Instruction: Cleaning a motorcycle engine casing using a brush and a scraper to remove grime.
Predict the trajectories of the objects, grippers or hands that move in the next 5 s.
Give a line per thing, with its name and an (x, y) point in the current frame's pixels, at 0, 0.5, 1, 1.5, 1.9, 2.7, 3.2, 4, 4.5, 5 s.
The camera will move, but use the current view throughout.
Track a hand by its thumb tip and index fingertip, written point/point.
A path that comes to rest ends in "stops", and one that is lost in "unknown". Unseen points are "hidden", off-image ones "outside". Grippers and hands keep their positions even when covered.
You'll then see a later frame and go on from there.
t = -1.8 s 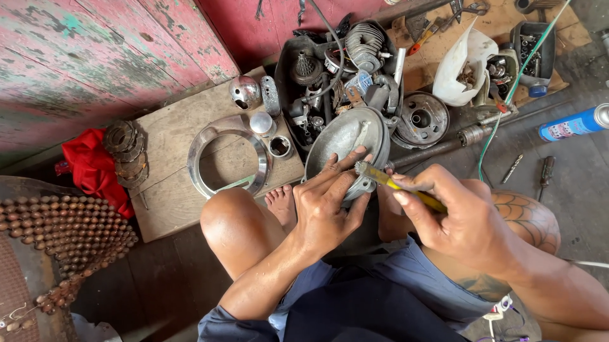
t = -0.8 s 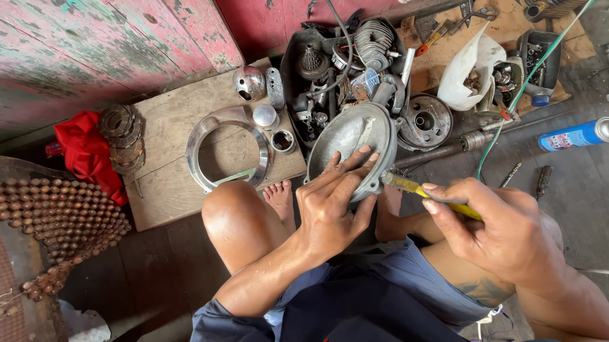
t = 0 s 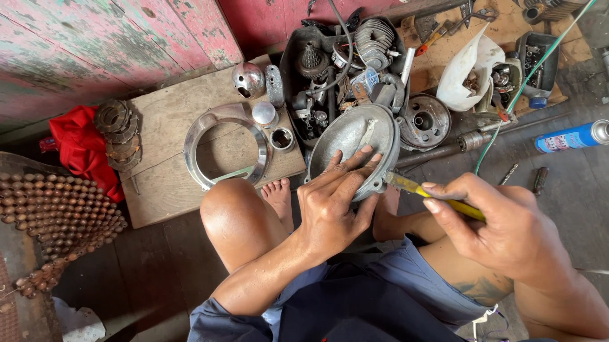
round grey metal engine casing: (353, 149) (357, 149) (355, 149) (356, 148) (357, 149) (358, 149) (364, 150) (375, 159) (379, 160) (383, 161)
yellow-handled wire brush: (441, 198) (436, 195) (434, 193) (433, 194) (434, 197) (443, 175) (448, 177) (456, 158) (458, 167) (457, 155)
left hand: (374, 185)/(376, 170) (375, 185)/(379, 165) (375, 184)/(378, 167) (374, 185)/(378, 164) (376, 187)/(379, 164) (373, 188)/(380, 164) (376, 189)/(383, 166) (387, 194)/(382, 193) (389, 195)/(378, 198) (393, 197)/(380, 203)
right hand: (432, 205)/(444, 199) (427, 201)/(441, 196) (424, 199)/(436, 195) (425, 201)/(432, 196) (425, 204)/(432, 198) (436, 186)/(446, 178) (442, 185)/(448, 177) (448, 164)/(453, 161) (450, 174)/(456, 166) (453, 159)/(453, 153)

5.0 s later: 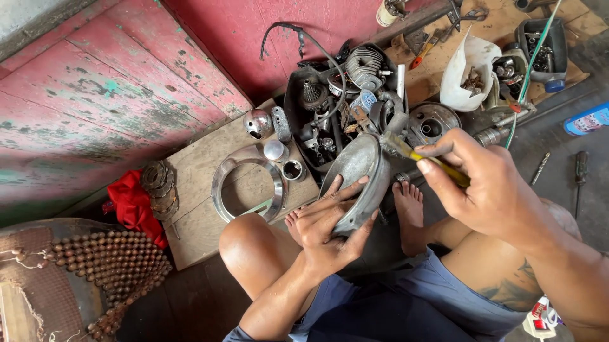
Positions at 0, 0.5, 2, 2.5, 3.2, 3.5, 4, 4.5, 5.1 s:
round grey metal engine casing: (358, 180) (359, 184) (376, 212) (382, 212) (369, 212) (363, 212) (369, 207) (383, 215) (382, 214)
yellow-handled wire brush: (428, 162) (429, 183) (431, 205) (442, 203) (492, 180) (467, 194) (441, 203) (441, 211) (445, 204)
left hand: (372, 211)/(363, 218) (371, 213)/(355, 217) (383, 234)/(363, 238) (389, 235)/(378, 234) (362, 240)/(332, 236) (366, 241)/(340, 244) (379, 230)/(347, 240) (389, 237)/(366, 243) (389, 235)/(372, 239)
right hand: (425, 167)/(425, 161) (419, 195)/(432, 192) (416, 211)/(433, 217) (430, 207)/(438, 209) (468, 185)/(479, 157) (454, 196)/(456, 185) (425, 216)/(430, 208) (427, 228)/(423, 216) (429, 214)/(421, 201)

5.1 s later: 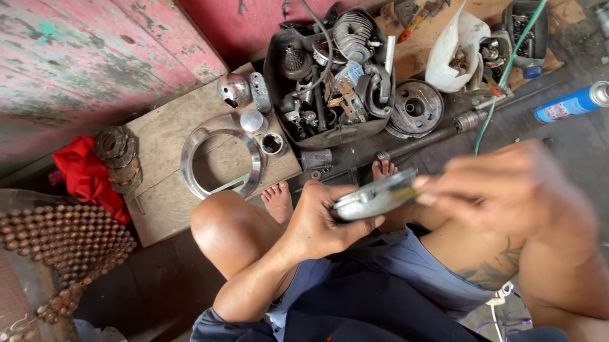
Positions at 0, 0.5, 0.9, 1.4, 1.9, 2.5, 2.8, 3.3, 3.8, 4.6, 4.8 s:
round grey metal engine casing: (375, 196) (370, 180) (369, 179) (369, 176) (366, 177) (370, 179) (369, 177) (371, 178) (373, 179) (363, 172) (365, 172)
yellow-handled wire brush: (442, 188) (451, 171) (429, 190) (438, 183) (438, 182) (439, 178) (422, 196) (412, 197) (431, 179) (425, 181) (425, 177)
left hand: (381, 219)/(363, 222) (381, 204)/(356, 217) (379, 207)/(356, 218) (378, 203)/(347, 218) (378, 202)/(345, 220) (378, 205)/(343, 222) (374, 207)/(344, 223) (368, 207)/(337, 222) (380, 202)/(343, 220) (369, 197)/(350, 207) (369, 198)/(348, 206)
right hand: (424, 198)/(418, 184) (437, 183)/(438, 172) (413, 201)/(411, 196) (418, 192)/(414, 181) (419, 190)/(418, 187) (426, 180)/(423, 184) (407, 202)/(405, 190) (396, 209)/(400, 207) (409, 189)/(408, 183) (404, 185)/(407, 183) (413, 174)/(421, 177)

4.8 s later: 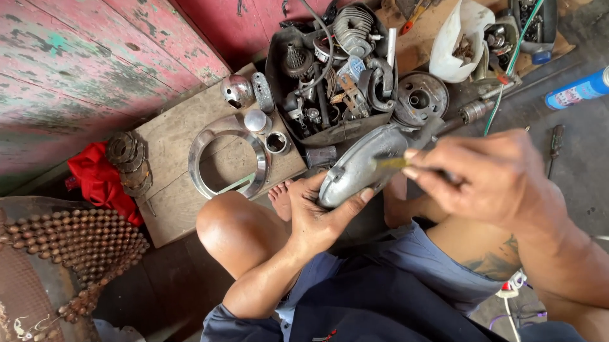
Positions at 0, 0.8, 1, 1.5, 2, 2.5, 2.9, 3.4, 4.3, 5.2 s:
round grey metal engine casing: (365, 165) (371, 161) (368, 161) (364, 165) (370, 167) (388, 176) (361, 161) (356, 159) (342, 159) (348, 170)
yellow-handled wire brush: (425, 168) (393, 192) (389, 199) (406, 184) (483, 117) (475, 122) (435, 167) (395, 191) (388, 148) (428, 152)
left hand: (370, 191)/(350, 200) (316, 165)/(347, 175) (312, 163)/(342, 173) (304, 160)/(337, 170) (294, 169)/(332, 158) (378, 203)/(374, 190) (325, 169)/(332, 195) (315, 163)/(324, 192) (331, 189)/(331, 213) (363, 195)/(358, 185)
right hand: (413, 165)/(421, 168) (375, 201)/(378, 196) (370, 210)/(376, 203) (384, 182)/(410, 191) (474, 143)/(460, 88) (430, 136)/(433, 137) (437, 177)/(430, 149) (389, 200)/(390, 202) (395, 166)/(397, 155) (410, 155)/(425, 157)

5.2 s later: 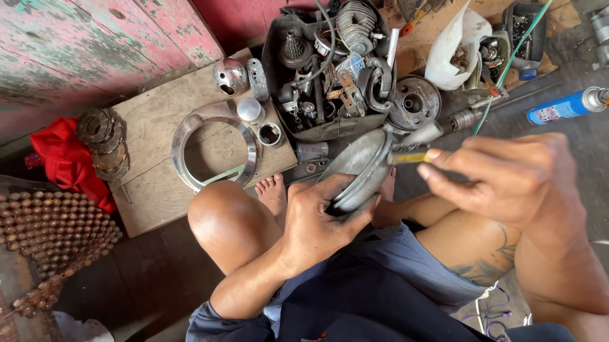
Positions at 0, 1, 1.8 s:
round grey metal engine casing: (360, 171) (379, 191) (375, 192)
yellow-handled wire brush: (442, 158) (442, 190) (459, 177)
left hand: (373, 197)/(369, 186) (379, 215)/(380, 203) (380, 212)/(377, 209)
right hand: (423, 160)/(439, 163) (403, 207)/(408, 201) (416, 186)/(426, 188)

